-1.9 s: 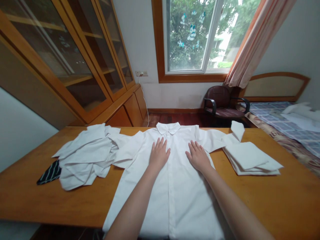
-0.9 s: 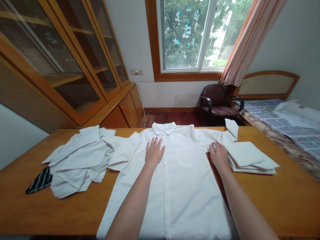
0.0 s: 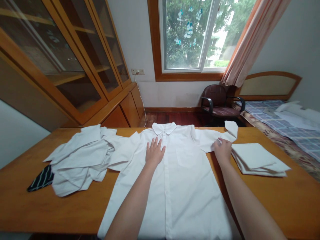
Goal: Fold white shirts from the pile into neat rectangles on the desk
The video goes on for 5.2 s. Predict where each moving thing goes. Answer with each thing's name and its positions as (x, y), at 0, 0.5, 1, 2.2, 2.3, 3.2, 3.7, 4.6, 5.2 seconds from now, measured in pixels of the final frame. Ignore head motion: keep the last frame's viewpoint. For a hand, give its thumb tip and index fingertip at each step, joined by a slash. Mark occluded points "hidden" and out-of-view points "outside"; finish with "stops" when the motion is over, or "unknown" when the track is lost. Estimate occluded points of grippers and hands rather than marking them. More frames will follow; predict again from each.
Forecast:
right hand: (216, 142)/(219, 139) (212, 138)/(214, 139) (182, 157)/(179, 155) (194, 159)/(195, 164) (192, 161)/(191, 164) (190, 161)/(189, 155) (192, 160)/(192, 152) (195, 157)/(201, 147) (196, 157)/(201, 147)

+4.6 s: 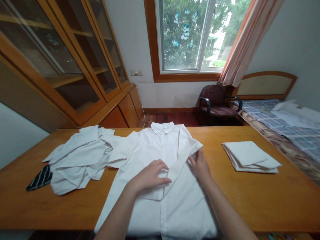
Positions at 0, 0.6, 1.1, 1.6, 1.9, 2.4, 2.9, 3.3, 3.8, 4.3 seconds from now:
white long-sleeved collared shirt: (163, 176) (163, 176) (163, 176) (163, 176) (164, 176) (164, 176) (169, 175) stops
left hand: (169, 181)/(168, 171) (160, 171)/(161, 167) (151, 181)/(151, 153) (139, 175)/(142, 157) (140, 176)/(144, 161) (140, 176)/(146, 160) (144, 187)/(147, 167) (136, 205)/(144, 181) (164, 165)/(166, 156) unknown
right hand: (190, 156)/(197, 146) (191, 156)/(196, 145) (181, 155)/(184, 143) (183, 159)/(179, 150) (198, 159)/(193, 160) (186, 154)/(185, 147) (189, 151)/(189, 143) stops

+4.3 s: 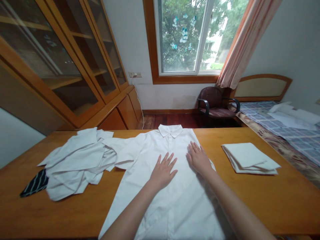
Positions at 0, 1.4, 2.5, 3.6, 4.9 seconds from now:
right hand: (188, 155)/(188, 146) (185, 140)/(188, 134) (196, 156)/(196, 147) unknown

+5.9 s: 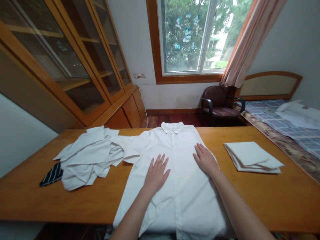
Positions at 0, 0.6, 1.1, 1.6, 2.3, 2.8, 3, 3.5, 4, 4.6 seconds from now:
left hand: (167, 170)/(168, 159) (172, 144)/(168, 137) (160, 141)/(156, 135) (158, 142)/(158, 138) (124, 148)/(123, 145) (127, 145)/(127, 141) (127, 145)/(127, 140) (126, 131)/(120, 120) (194, 187)/(205, 176) (159, 176)/(163, 179)
right hand: (195, 154)/(195, 146) (196, 157)/(195, 149) (196, 157)/(195, 149) (197, 157)/(196, 149) (197, 157)/(195, 149) (198, 158)/(197, 150) (201, 160)/(200, 151) (199, 159)/(198, 151) (199, 156)/(195, 152) (197, 158)/(195, 165)

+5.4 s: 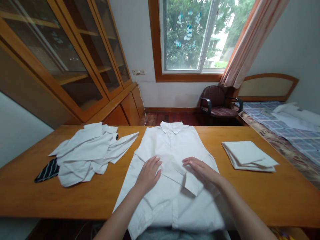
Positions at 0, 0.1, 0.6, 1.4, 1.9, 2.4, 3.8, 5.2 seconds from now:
left hand: (159, 170)/(163, 164) (159, 169)/(163, 162) (158, 165)/(161, 158) (157, 164)/(160, 159) (157, 163)/(159, 157) (144, 157)/(145, 150) (154, 137)/(152, 131) (143, 147)/(141, 140)
right hand: (190, 162)/(184, 167) (188, 163)/(183, 168) (182, 161)/(183, 168) (203, 171)/(203, 170) (201, 174)/(198, 165) (204, 180)/(199, 167) (193, 175)/(189, 165) (202, 184)/(195, 171)

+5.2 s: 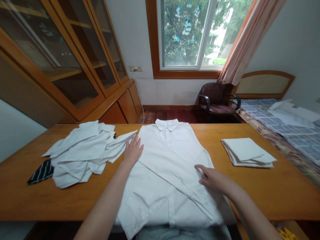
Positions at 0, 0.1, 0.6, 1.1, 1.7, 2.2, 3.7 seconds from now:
left hand: (142, 145)/(140, 138) (143, 145)/(143, 138) (164, 146)/(163, 138) (161, 145)/(159, 137) (155, 145)/(153, 138) (160, 149)/(158, 141) (165, 143)/(163, 136)
right hand: (201, 181)/(195, 168) (202, 180)/(196, 168) (171, 170)/(169, 158) (184, 177)/(179, 166) (195, 180)/(190, 170) (172, 163)/(170, 153) (170, 152)/(170, 143)

